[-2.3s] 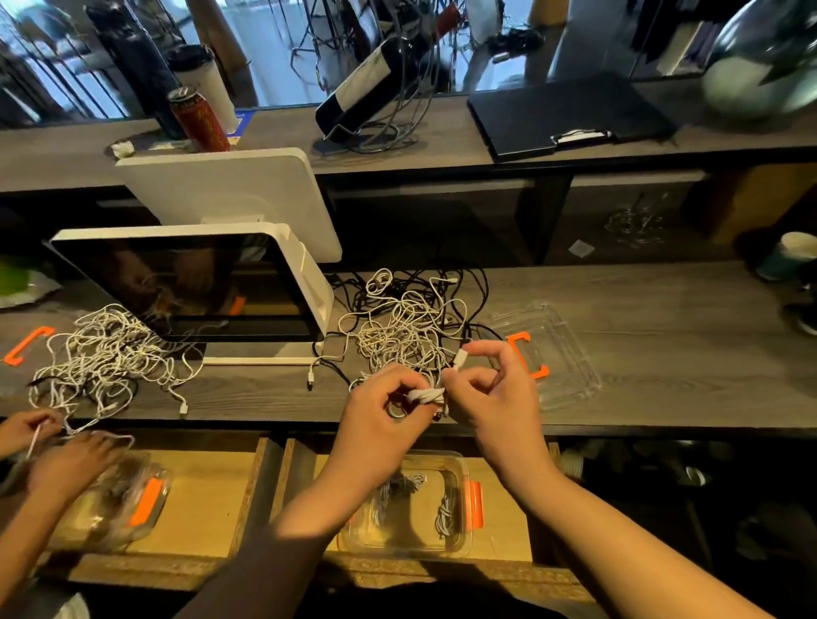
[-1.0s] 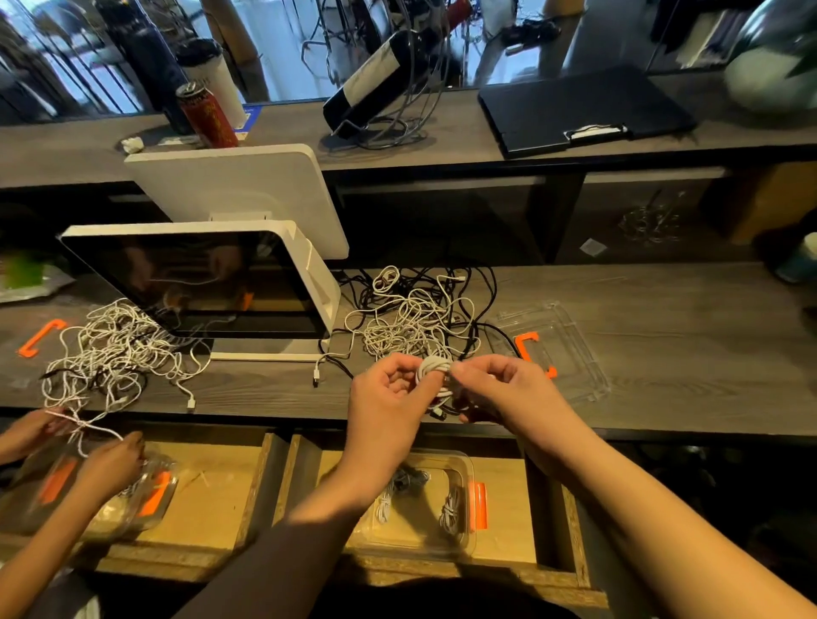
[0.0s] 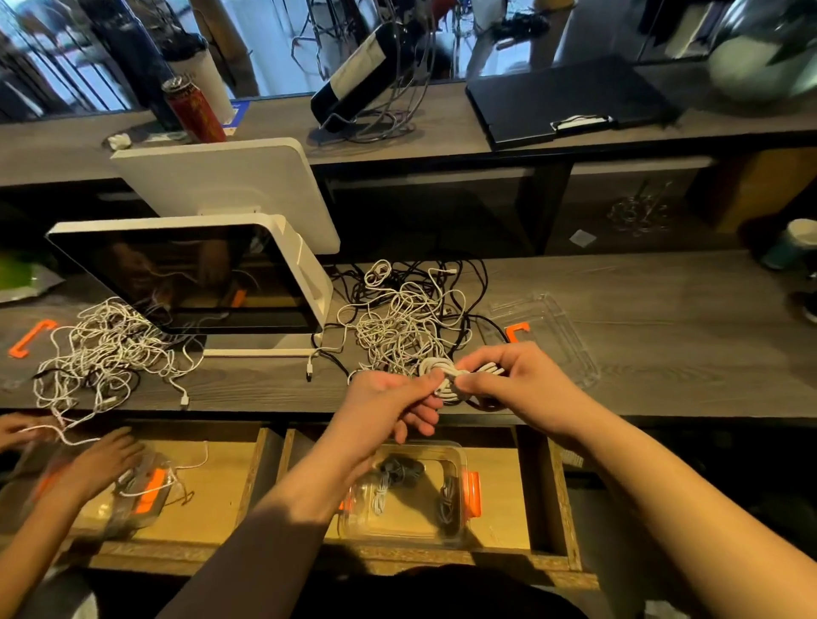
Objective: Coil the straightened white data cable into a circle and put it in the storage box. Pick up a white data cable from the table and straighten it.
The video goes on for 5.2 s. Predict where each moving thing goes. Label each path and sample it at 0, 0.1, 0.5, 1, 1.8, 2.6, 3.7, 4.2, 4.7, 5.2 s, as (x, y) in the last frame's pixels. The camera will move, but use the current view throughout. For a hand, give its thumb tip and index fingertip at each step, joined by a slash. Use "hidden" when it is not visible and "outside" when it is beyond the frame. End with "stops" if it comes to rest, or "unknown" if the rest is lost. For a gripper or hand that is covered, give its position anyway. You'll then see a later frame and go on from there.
white data cable: (449, 378) (449, 381) (452, 379) (458, 392) (386, 410) (388, 488) stops
white data cable: hidden hidden hidden hidden hidden hidden (423, 287) (388, 298) (397, 304) (387, 294)
left hand: (441, 374)/(440, 402) (437, 377)/(440, 403) (443, 385)/(436, 410) (430, 388)/(427, 413) (362, 399)/(366, 391) (358, 422)/(363, 417) (343, 331)/(344, 338) (373, 305)/(383, 332) (337, 312)/(324, 330) (373, 294)/(389, 272)
right hand: (454, 381)/(445, 377) (448, 387)/(441, 381) (446, 388)/(449, 373) (454, 390)/(439, 395) (386, 408)/(385, 393) (410, 415)/(411, 425) (442, 289)/(442, 295) (386, 303)/(386, 299) (454, 300)/(462, 319) (391, 294)/(392, 315)

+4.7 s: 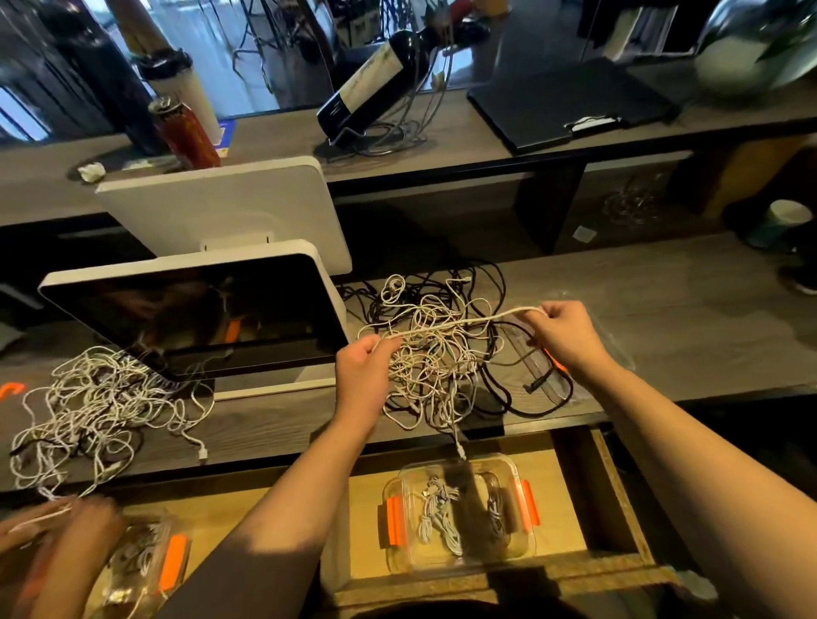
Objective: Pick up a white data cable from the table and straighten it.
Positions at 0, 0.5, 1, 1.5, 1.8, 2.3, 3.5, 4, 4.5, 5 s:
white data cable: (460, 323) (461, 315) (458, 330) (466, 318) (459, 304) (467, 296) (449, 275) (452, 277) (422, 302) (436, 329)
left hand: (395, 339)/(388, 360) (451, 317)/(457, 291) (430, 335)/(426, 366) (415, 329)/(399, 376) (394, 322)/(379, 356) (481, 283)/(467, 327) (421, 278)/(424, 282) (416, 280)/(426, 286) (419, 305)/(414, 310) (396, 328)/(391, 386)
right hand: (515, 312)/(529, 330) (466, 315)/(466, 337) (484, 342)/(499, 346) (506, 288)/(525, 304) (509, 284)/(516, 290) (462, 299)/(461, 306) (476, 279)/(474, 287) (472, 283)/(465, 290) (425, 300)/(419, 320) (462, 313)/(454, 341)

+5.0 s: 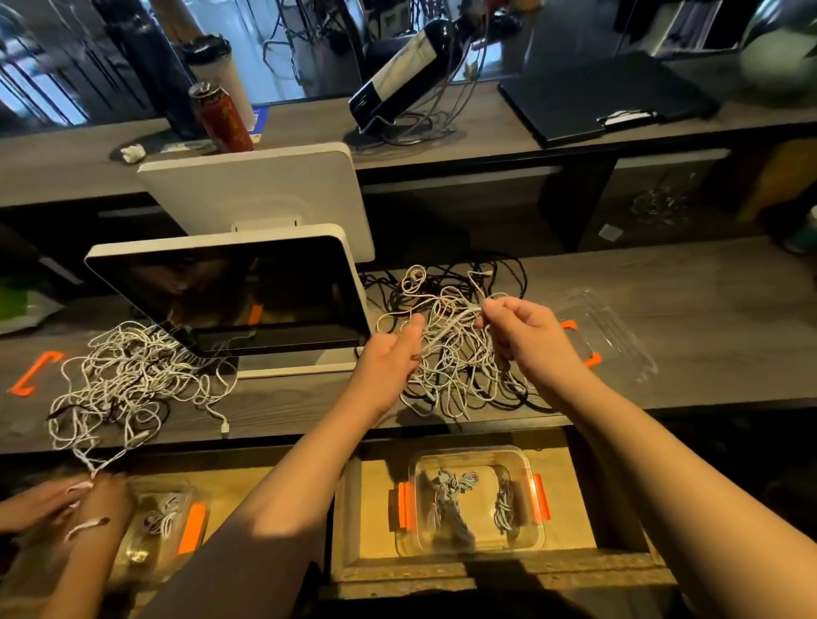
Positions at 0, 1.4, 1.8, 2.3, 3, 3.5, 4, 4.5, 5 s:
white data cable: (460, 314) (505, 372) (524, 387) (549, 374) (555, 349) (524, 340) (503, 353) (491, 357) (526, 410)
left hand: (421, 312)/(413, 368) (489, 305)/(525, 305) (497, 298)/(531, 307) (548, 315)/(575, 369) (563, 334)/(575, 341) (502, 299)/(533, 288) (464, 306)/(493, 289) (443, 303)/(475, 288) (557, 330)/(573, 373)
right hand: (487, 300)/(478, 327) (516, 376)/(524, 415) (520, 414)/(536, 437) (559, 368)/(559, 371) (574, 333)/(572, 340) (553, 366)/(549, 381) (549, 403)/(541, 416) (543, 421)/(532, 410) (544, 419)/(520, 407)

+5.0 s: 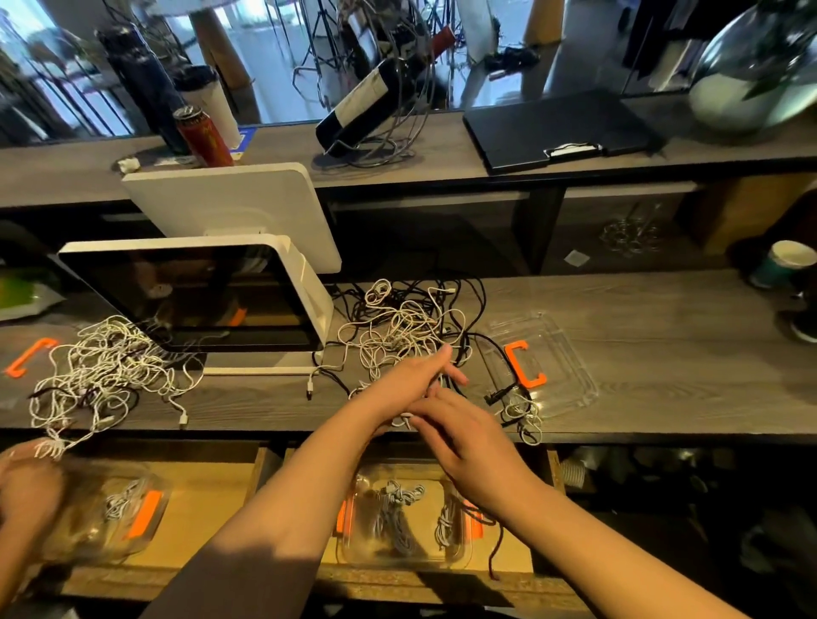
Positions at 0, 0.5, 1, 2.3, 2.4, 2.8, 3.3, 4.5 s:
white data cable: (408, 411) (443, 421) (440, 376) (394, 373) (404, 377) (448, 413) (442, 369) (415, 349)
left hand: (449, 340)/(468, 382) (472, 371)/(487, 444) (439, 349)/(465, 359) (381, 309)/(401, 325) (403, 315)/(416, 342) (461, 364)/(463, 423) (431, 343)/(456, 342) (389, 292)/(424, 286)
right hand: (412, 418)/(400, 407) (449, 379)/(474, 376) (472, 370)/(481, 379) (419, 432)/(408, 440) (421, 423)/(410, 431) (448, 382)/(447, 386) (476, 355)/(464, 391) (451, 395)/(438, 413)

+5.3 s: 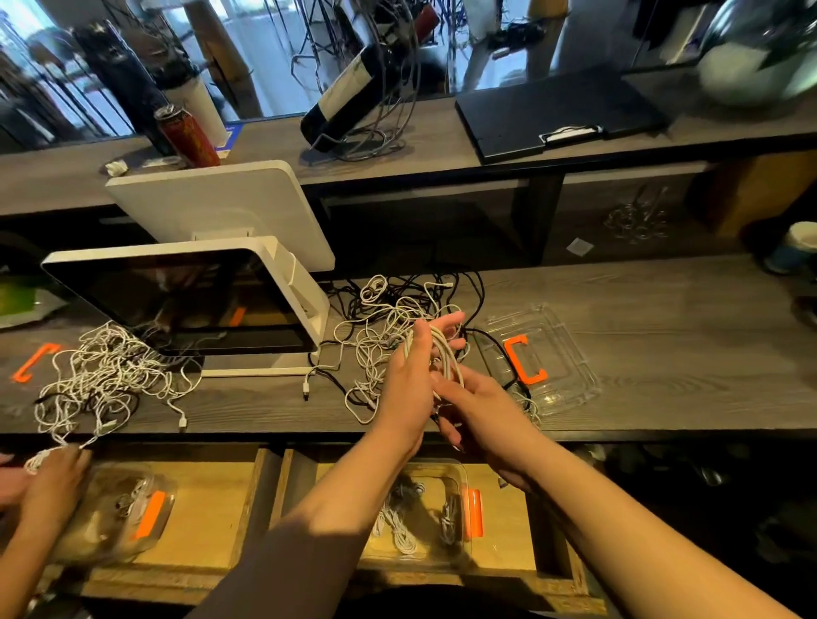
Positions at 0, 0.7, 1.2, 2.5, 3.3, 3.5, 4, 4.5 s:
white data cable: (438, 355) (442, 360) (445, 375) (418, 372) (448, 415) (443, 406) (419, 390) (404, 410)
left hand: (420, 316)/(464, 313) (416, 323)/(457, 332) (435, 336)/(450, 342) (404, 336)/(396, 381) (436, 383)/(440, 412) (431, 373)/(436, 400) (396, 364)/(397, 380) (397, 371)/(390, 403)
right hand: (430, 372)/(418, 385) (429, 385)/(430, 410) (441, 387)/(449, 413) (419, 427)/(418, 451) (453, 374)/(453, 381) (453, 372)/(452, 385) (410, 439)/(417, 467) (404, 433)/(412, 450)

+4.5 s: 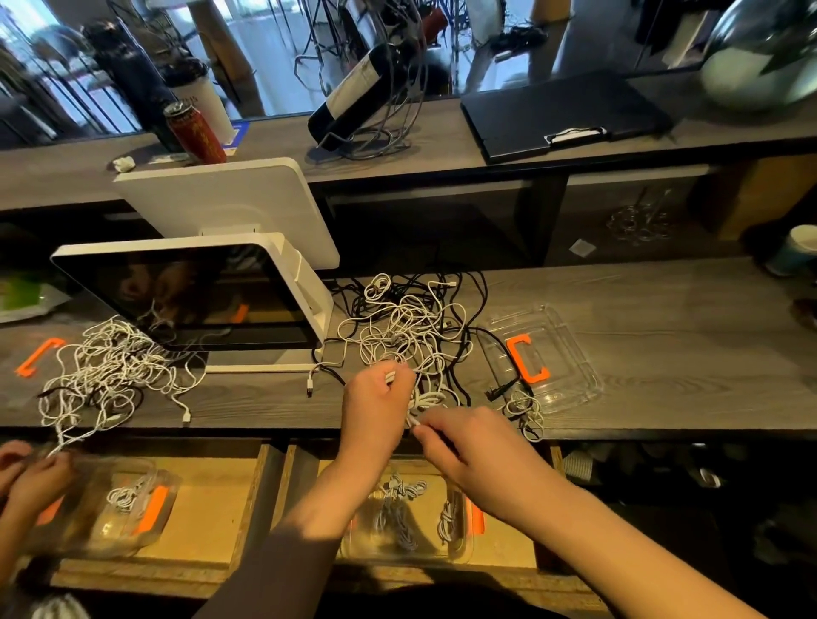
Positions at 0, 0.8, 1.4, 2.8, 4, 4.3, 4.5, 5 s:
white data cable: (411, 403) (435, 381) (437, 376) (467, 413) (453, 388) (447, 395) stops
left hand: (403, 366)/(397, 396) (404, 349)/(423, 378) (426, 356)/(433, 373) (436, 419)/(460, 402) (445, 380)/(448, 383) (445, 388)/(446, 370) (445, 389)/(455, 365) (429, 387)/(440, 365)
right hand: (412, 426)/(419, 442) (455, 401)/(437, 400) (450, 425)/(432, 402) (459, 379)/(454, 401) (460, 352)/(455, 360) (452, 364)/(453, 346) (452, 367)/(445, 353) (454, 371)/(445, 352)

